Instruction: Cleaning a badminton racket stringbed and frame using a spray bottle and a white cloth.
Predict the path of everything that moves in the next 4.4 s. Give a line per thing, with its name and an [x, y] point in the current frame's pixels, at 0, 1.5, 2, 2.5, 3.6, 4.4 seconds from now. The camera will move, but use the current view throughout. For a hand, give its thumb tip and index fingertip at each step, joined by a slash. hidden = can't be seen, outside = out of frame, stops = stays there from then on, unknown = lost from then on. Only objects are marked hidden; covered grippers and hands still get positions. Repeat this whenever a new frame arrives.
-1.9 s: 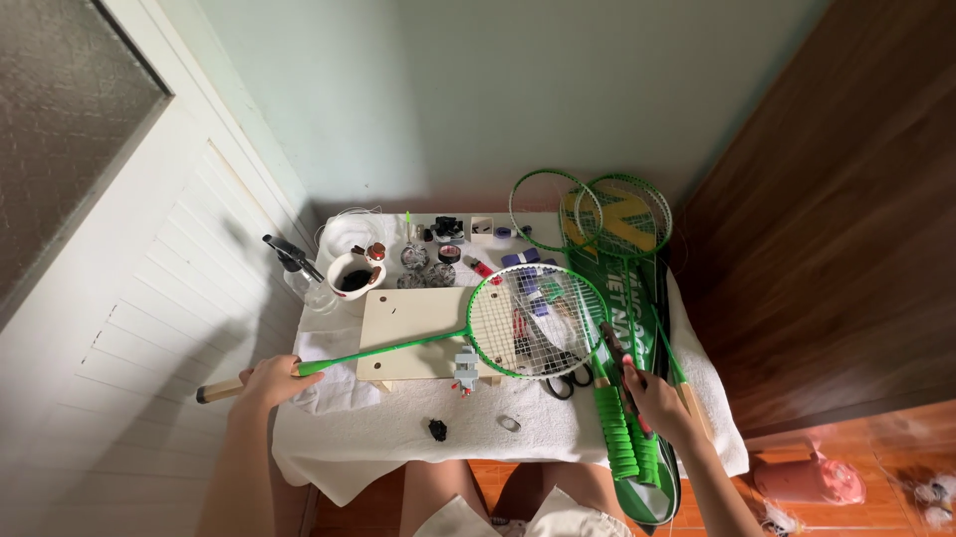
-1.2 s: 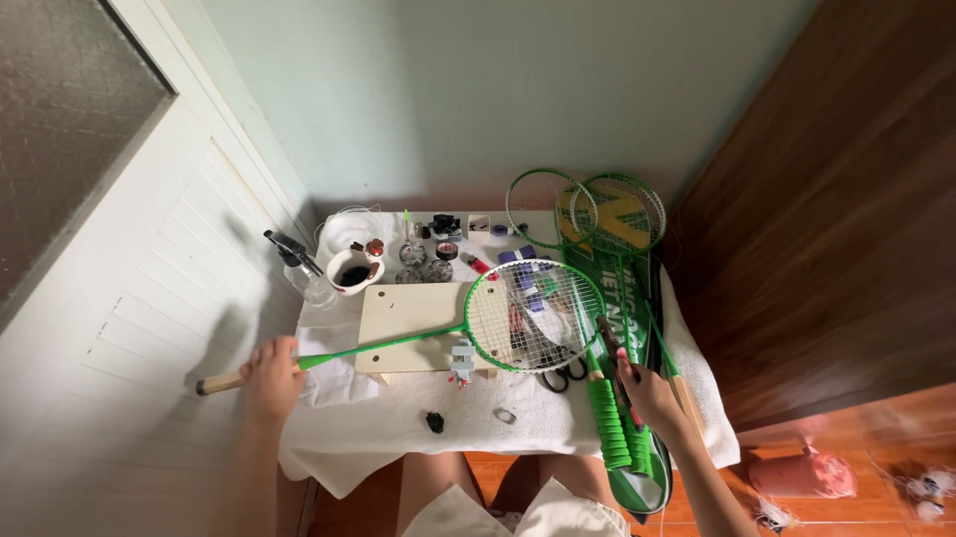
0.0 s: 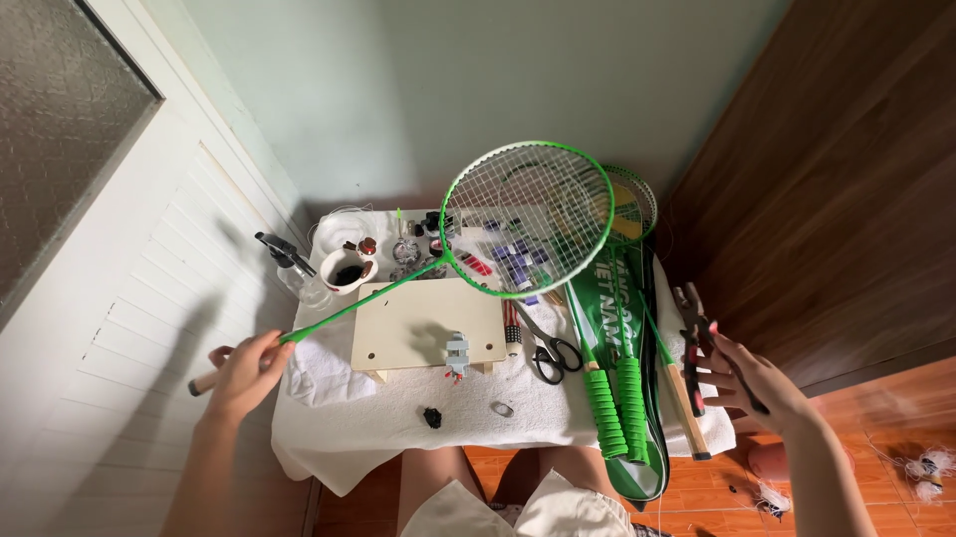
green and white badminton racket: [444, 260] [451, 310] [451, 313] [456, 308] [447, 313] [449, 313]
red and black pliers: [702, 343] [607, 341] [603, 347] [614, 344] [626, 320] [615, 331]
left hand: [291, 347]/[282, 353] [303, 355]/[296, 376] [294, 349]/[285, 383] [299, 347]/[290, 382] [282, 323]/[273, 358] [283, 329]/[279, 361]
right hand: [722, 335]/[706, 341] [603, 332]/[612, 361] [601, 336]/[609, 370] [611, 331]/[613, 360] [626, 314]/[631, 328] [621, 319]/[618, 330]

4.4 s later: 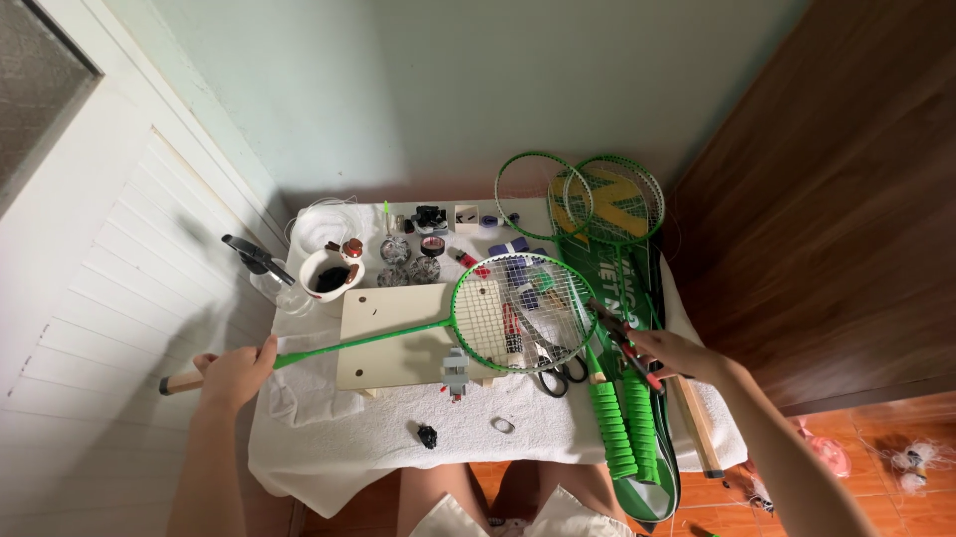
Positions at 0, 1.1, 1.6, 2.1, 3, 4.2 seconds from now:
green and white badminton racket: [450, 322] [451, 280] [461, 326] [458, 331] [440, 276] [473, 302]
red and black pliers: [624, 343] [682, 339] [664, 342] [654, 347] [664, 358] [578, 355]
left hand: [273, 342]/[269, 375] [285, 364]/[268, 355] [282, 377]/[280, 362] [279, 381]/[285, 365] [304, 381]/[300, 375] [337, 422]/[325, 402]
right hand: [632, 331]/[627, 340] [698, 330]/[685, 345] [670, 334]/[667, 344] [653, 341]/[662, 364] [681, 353]/[665, 357] [578, 367]/[583, 383]

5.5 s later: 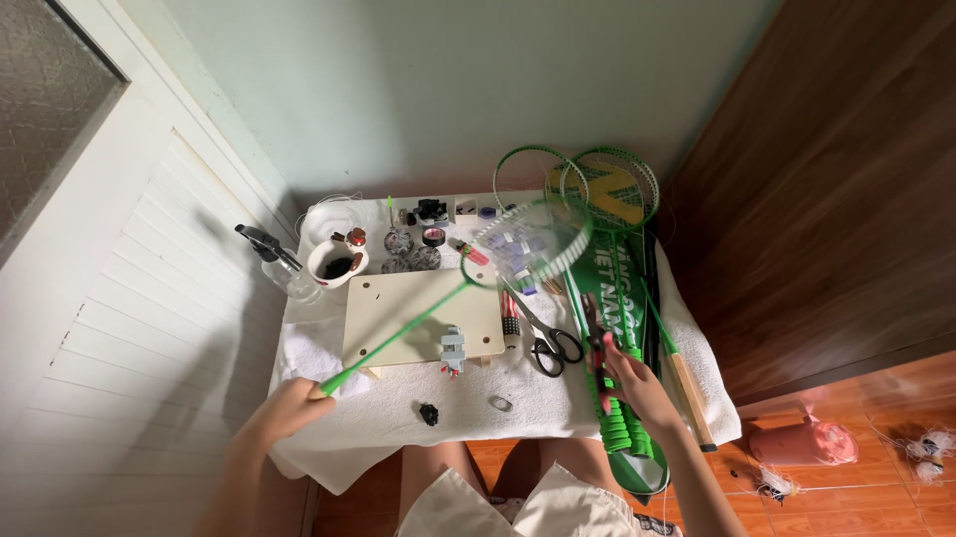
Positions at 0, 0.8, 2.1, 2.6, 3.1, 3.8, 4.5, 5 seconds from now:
green and white badminton racket: [466, 283] [481, 236] [476, 256] stops
red and black pliers: [599, 346] [567, 373] [538, 384] [529, 376] stops
white cloth: [315, 354] [315, 354] [315, 354] [315, 354] [305, 351] [584, 400] [581, 373] [578, 350]
clear spray bottle with black trigger: [284, 265] [284, 265] [284, 265] [284, 265] [284, 265] [284, 265] [282, 271] [331, 322]
left hand: [329, 404]/[307, 414] [501, 430]/[505, 439] [487, 402]/[499, 409] [309, 370]/[282, 376] [314, 362]/[302, 359] [304, 269]/[266, 259] [290, 248]/[277, 254] [347, 296]/[355, 290]
right hand: [615, 349]/[596, 353] [563, 388]/[570, 393] [542, 412]/[550, 385] [578, 435]/[576, 399] [575, 427]/[579, 389] [607, 399]/[601, 385] unknown

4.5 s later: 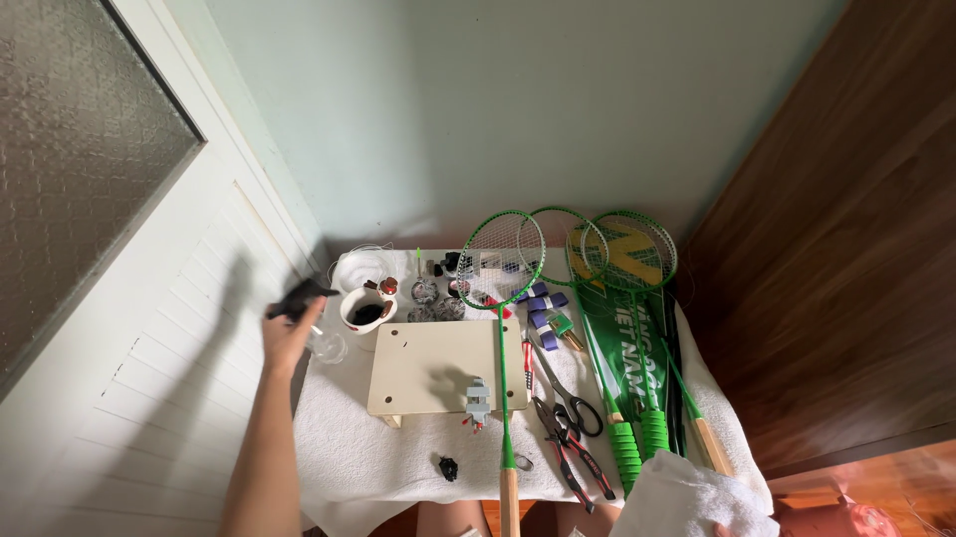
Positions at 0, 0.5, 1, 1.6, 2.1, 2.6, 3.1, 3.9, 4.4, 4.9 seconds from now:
white cloth: [611, 450] [609, 425] [552, 441] [553, 442] [548, 443] [545, 446] [542, 445] [539, 451] [586, 474] [671, 489]
clear spray bottle with black trigger: [311, 324] [361, 387] [435, 514] [430, 514] [438, 533] [421, 518] outside outside outside outside
left hand: [321, 302]/[307, 307] [379, 360]/[385, 352] [460, 464]/[480, 454] [473, 468]/[482, 454] [487, 501]/[483, 482] [473, 462]/[463, 458] [466, 480]/[464, 467] [464, 473]/[469, 465] [383, 481]/[436, 480] [359, 487]/[420, 498]

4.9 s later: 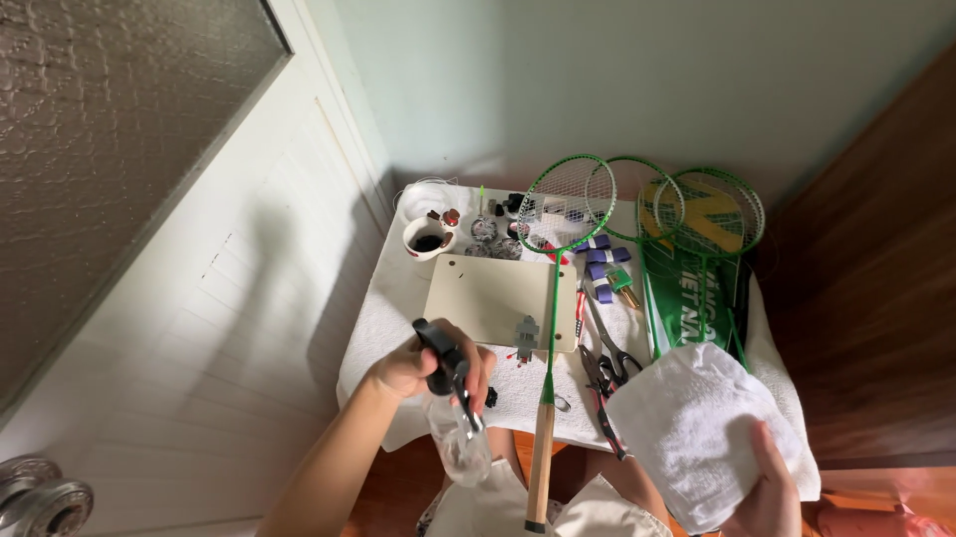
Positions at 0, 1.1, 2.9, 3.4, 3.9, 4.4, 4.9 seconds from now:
green and white badminton racket: [559, 255] [559, 255] hidden hidden hidden [652, 152] [692, 245]
white cloth: [699, 433] [703, 448] [692, 303] [649, 321] [584, 351] [568, 345] [636, 316]
clear spray bottle with black trigger: [453, 403] [415, 283] stops
left hand: [417, 357]/[464, 383] [405, 307]/[351, 286] unknown
right hand: [761, 425]/[727, 403] [731, 451]/[709, 435] [653, 348]/[657, 315] [626, 351]/[625, 314] [615, 392]/[594, 358] [633, 352]/[601, 335] [679, 290]/[653, 278]

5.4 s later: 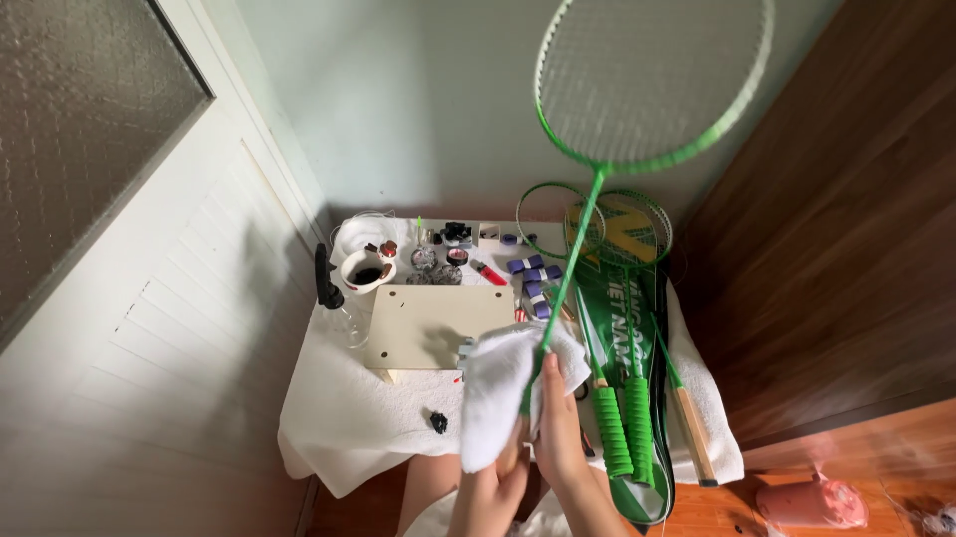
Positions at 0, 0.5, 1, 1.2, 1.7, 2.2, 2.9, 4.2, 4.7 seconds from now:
green and white badminton racket: [602, 173] [558, 148] [577, 207] [525, 182] [608, 230] [544, 264] [534, 319] [511, 357] hidden
white cloth: [511, 385] [501, 341] [538, 299] [488, 367] [547, 316] [520, 340] [598, 299] [680, 284] [675, 277]
left hand: [522, 451]/[511, 430] [510, 437]/[497, 411] [507, 466]/[496, 436] [488, 442]/[478, 418] [499, 465]/[494, 445] [485, 404]/[491, 423] [484, 460]/[491, 463] [478, 448]/[475, 484] unknown
right hand: [557, 355]/[529, 350] [498, 382]/[487, 347] [529, 347]/[541, 303] [505, 410]/[495, 378] [598, 303]/[553, 301] [580, 320]/[551, 312] [577, 329]/[580, 300] [711, 282]/[679, 271] [682, 282]/[670, 263]

